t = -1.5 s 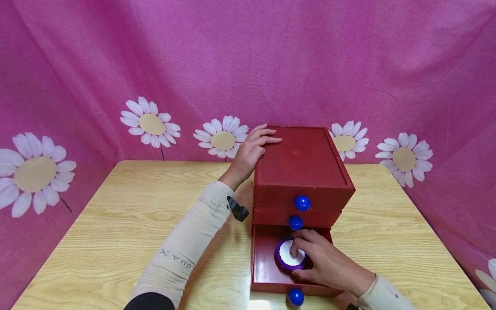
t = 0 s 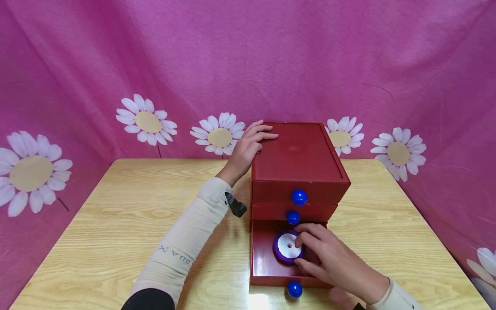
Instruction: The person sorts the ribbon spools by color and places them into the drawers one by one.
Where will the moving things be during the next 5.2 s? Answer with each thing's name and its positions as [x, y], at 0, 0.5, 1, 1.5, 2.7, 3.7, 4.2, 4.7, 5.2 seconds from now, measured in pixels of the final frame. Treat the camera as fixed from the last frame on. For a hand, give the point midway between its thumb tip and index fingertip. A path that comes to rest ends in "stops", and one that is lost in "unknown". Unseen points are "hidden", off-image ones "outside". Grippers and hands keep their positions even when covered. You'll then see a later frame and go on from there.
purple ribbon spool with white center: [288, 246] [290, 247] [290, 247] [290, 244] [289, 237] [286, 223] hidden hidden hidden
red plastic drawer with blue knob: [292, 261] [292, 261] [293, 261] [293, 258] [292, 250] [289, 236] [289, 230] [288, 228] [287, 226]
right hand: [297, 253] [295, 286] [290, 302] [291, 292] [290, 277] [289, 249] [288, 239] [288, 234] [288, 232]

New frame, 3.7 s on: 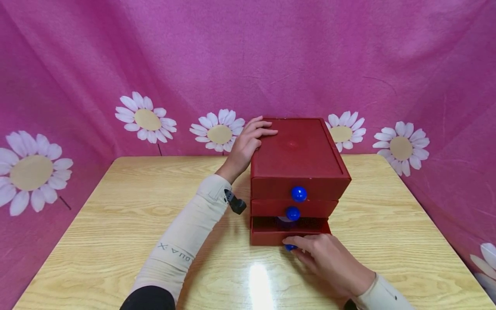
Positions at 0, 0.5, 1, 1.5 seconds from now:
right hand: [289, 246] [288, 236] [288, 231] [288, 229]

